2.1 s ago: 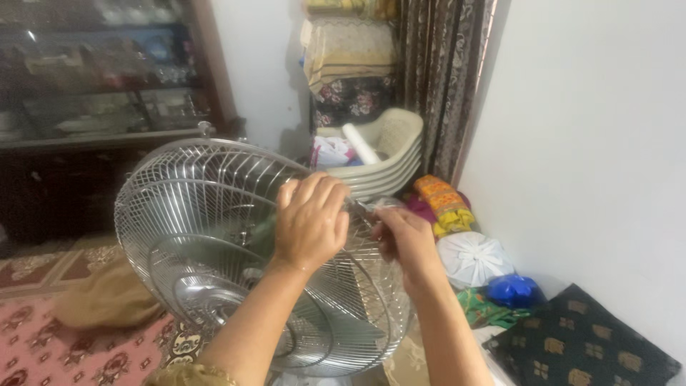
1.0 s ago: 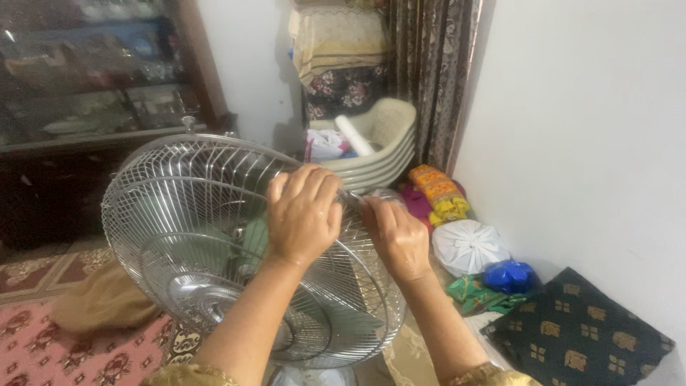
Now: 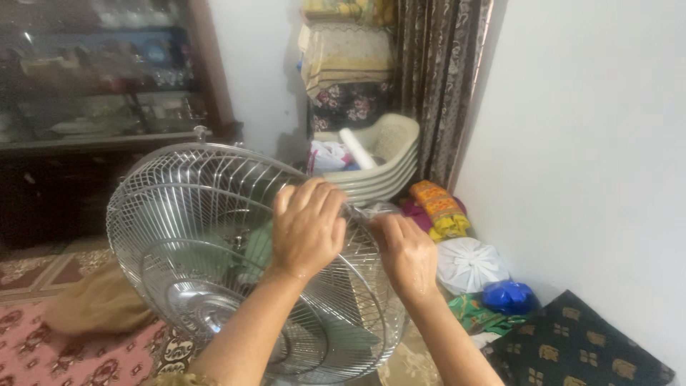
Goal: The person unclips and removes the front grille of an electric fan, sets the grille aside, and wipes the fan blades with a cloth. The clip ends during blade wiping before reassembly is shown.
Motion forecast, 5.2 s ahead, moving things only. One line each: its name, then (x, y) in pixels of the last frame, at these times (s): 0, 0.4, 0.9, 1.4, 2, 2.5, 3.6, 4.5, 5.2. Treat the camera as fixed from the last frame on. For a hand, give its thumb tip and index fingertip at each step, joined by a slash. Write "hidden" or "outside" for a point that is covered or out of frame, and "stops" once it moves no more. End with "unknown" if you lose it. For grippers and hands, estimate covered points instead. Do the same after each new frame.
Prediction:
green pedestal fan with chrome wire grille: (247, 263) (253, 264) (257, 270) (259, 281) (260, 287) (265, 294) (266, 295) (270, 304) (270, 293)
left hand: (338, 211)/(341, 196) (344, 211)/(338, 203) (355, 230)/(342, 221) (348, 238)/(335, 233) (352, 251)/(334, 241) (346, 253)/(342, 229) (345, 264)/(332, 269) (342, 272)/(329, 275) (345, 259)/(329, 251)
right hand: (374, 226)/(379, 224) (373, 219)/(379, 217) (364, 234)/(373, 230) (355, 249)/(366, 240) (357, 255)/(366, 262) (357, 258)/(368, 253) (369, 254)/(376, 258) (362, 248)/(374, 256) (375, 262)/(381, 262)

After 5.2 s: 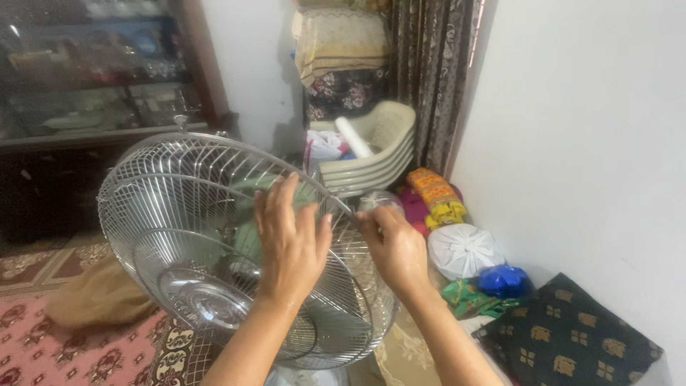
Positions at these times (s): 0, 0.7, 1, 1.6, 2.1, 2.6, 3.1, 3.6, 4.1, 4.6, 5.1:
green pedestal fan with chrome wire grille: (244, 253) (251, 231) (259, 229) (252, 241) (231, 245) (221, 245) (221, 245) (222, 245) (225, 244) stops
left hand: (328, 215)/(311, 207) (373, 260)/(374, 222) (396, 253)/(389, 213) (392, 275)/(380, 230) (372, 291)/(371, 250) (364, 305)/(366, 267) (372, 300)/(367, 272) (374, 297)/(369, 272) (377, 295)/(373, 272) stops
right hand: (363, 220)/(370, 221) (397, 233)/(399, 220) (415, 250)/(420, 227) (411, 290)/(408, 284) (380, 290)/(375, 290) (375, 291)/(367, 307) (370, 289)/(375, 300) (373, 287)/(377, 300) (385, 294)/(388, 308) (375, 288)/(387, 302) (382, 285)/(390, 298)

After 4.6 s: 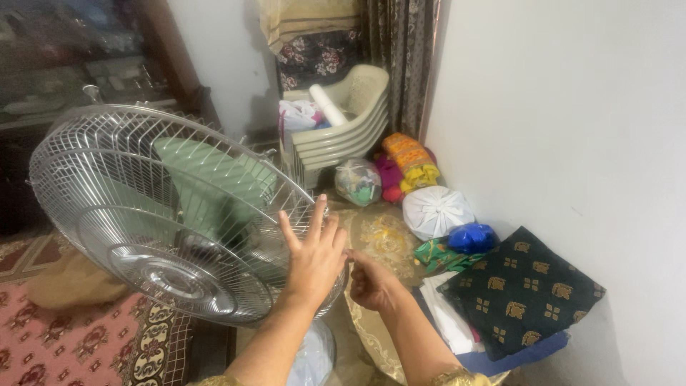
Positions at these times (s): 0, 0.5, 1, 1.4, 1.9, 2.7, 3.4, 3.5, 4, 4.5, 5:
green pedestal fan with chrome wire grille: (187, 218) (189, 218) (194, 219) (197, 221) (202, 224) (254, 222) (267, 219) (275, 218) (288, 217) (287, 215) (301, 201)
left hand: (344, 256)/(337, 234) (342, 252)/(340, 231) (340, 248)/(339, 231) (339, 244)/(344, 222) (309, 247)/(314, 217) (219, 222)/(166, 194) (188, 209)/(122, 192) (182, 201)/(116, 192) (200, 210)/(146, 192) (279, 230)/(227, 228) (328, 253)/(286, 226)
right hand: (346, 248)/(358, 261) (353, 245)/(361, 257) (348, 247)/(360, 256) (358, 248)/(354, 255) (319, 267)/(341, 248) (393, 221)/(405, 218) (169, 195)/(161, 169) (158, 183)/(157, 155) (185, 172)/(187, 144) (243, 162)/(259, 157) (290, 185)/(302, 171)

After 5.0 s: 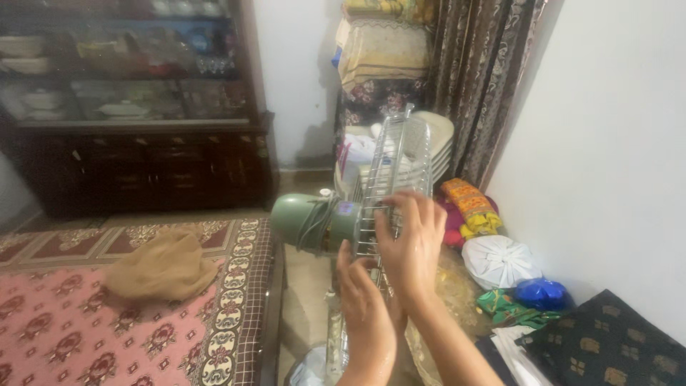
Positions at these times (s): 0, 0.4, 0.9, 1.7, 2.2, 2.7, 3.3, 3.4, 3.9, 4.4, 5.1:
green pedestal fan with chrome wire grille: (381, 231) (372, 238) (370, 236) (368, 236) (371, 236) (373, 232) (377, 228) (375, 226) (367, 222) (377, 226) (382, 228)
left hand: (398, 287)/(360, 253) (378, 197)/(352, 171) (392, 200)/(352, 165) (385, 199)/(356, 163) (389, 198)/(357, 162) (375, 261)/(346, 224) (390, 320)/(347, 267) (386, 317)/(343, 271) (364, 300)/(319, 265) (379, 308)/(338, 278) (388, 311)/(348, 281)
right hand: (376, 214)/(389, 202) (372, 242)/(382, 226) (358, 244)/(371, 234) (360, 250)/(368, 241) (364, 249)/(370, 239) (375, 297)/(379, 287) (356, 361)/(363, 359) (351, 356)/(360, 355) (337, 346)/(347, 345) (357, 367)/(360, 370) (358, 385)/(364, 376)

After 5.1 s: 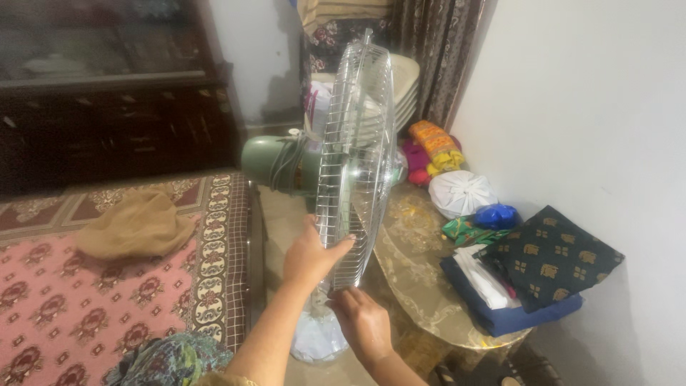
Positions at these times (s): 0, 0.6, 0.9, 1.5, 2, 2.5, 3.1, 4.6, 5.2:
green pedestal fan with chrome wire grille: (345, 168) (346, 169) (347, 170) (349, 177) (336, 177) (331, 172) (332, 170) (277, 172) (287, 170)
left hand: (353, 240)/(317, 220) (354, 241)/(319, 223) (352, 255)/(320, 217) (356, 313)/(308, 279) (338, 316)/(310, 294) (335, 311)/(312, 296) (333, 318)/(315, 306) (170, 322)/(177, 311) (201, 296)/(189, 303)
right hand: (332, 304)/(336, 297) (332, 297)/(327, 300) (356, 316)/(349, 319) (364, 333)/(361, 331) (332, 325)/(338, 323) (324, 316)/(323, 310) (327, 316)/(327, 311) (302, 303)/(328, 283) (278, 316)/(293, 291)

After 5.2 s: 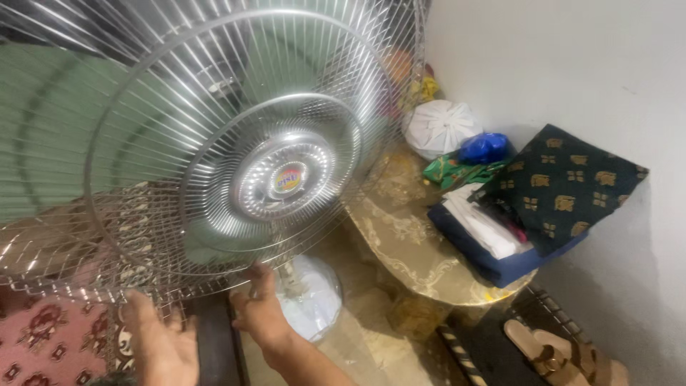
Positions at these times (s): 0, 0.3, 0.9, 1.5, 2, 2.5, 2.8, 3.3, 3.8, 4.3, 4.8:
green pedestal fan with chrome wire grille: (214, 129) (210, 125) (187, 149) (152, 169) (144, 156) (163, 150) (169, 147) (147, 162) (121, 171) (124, 169) (129, 157)
left hand: (134, 295)/(129, 304) (250, 247)/(211, 252) (332, 157)/(287, 109) (292, 165)/(231, 117) (227, 210)/(153, 153) (237, 241)/(171, 214) (298, 244)/(234, 241) (325, 267)/(292, 284) (267, 299)/(309, 278) (257, 303)/(296, 279) (255, 302)/(294, 280)
right hand: (237, 297)/(252, 266) (280, 266)/(286, 246) (341, 133)/(350, 117) (326, 91)/(339, 78) (326, 140)/(329, 142) (320, 192)/(316, 179) (394, 198)/(390, 195) (343, 251)/(330, 258) (314, 225)/(298, 231) (314, 228)/(299, 233) (319, 232)/(305, 236)

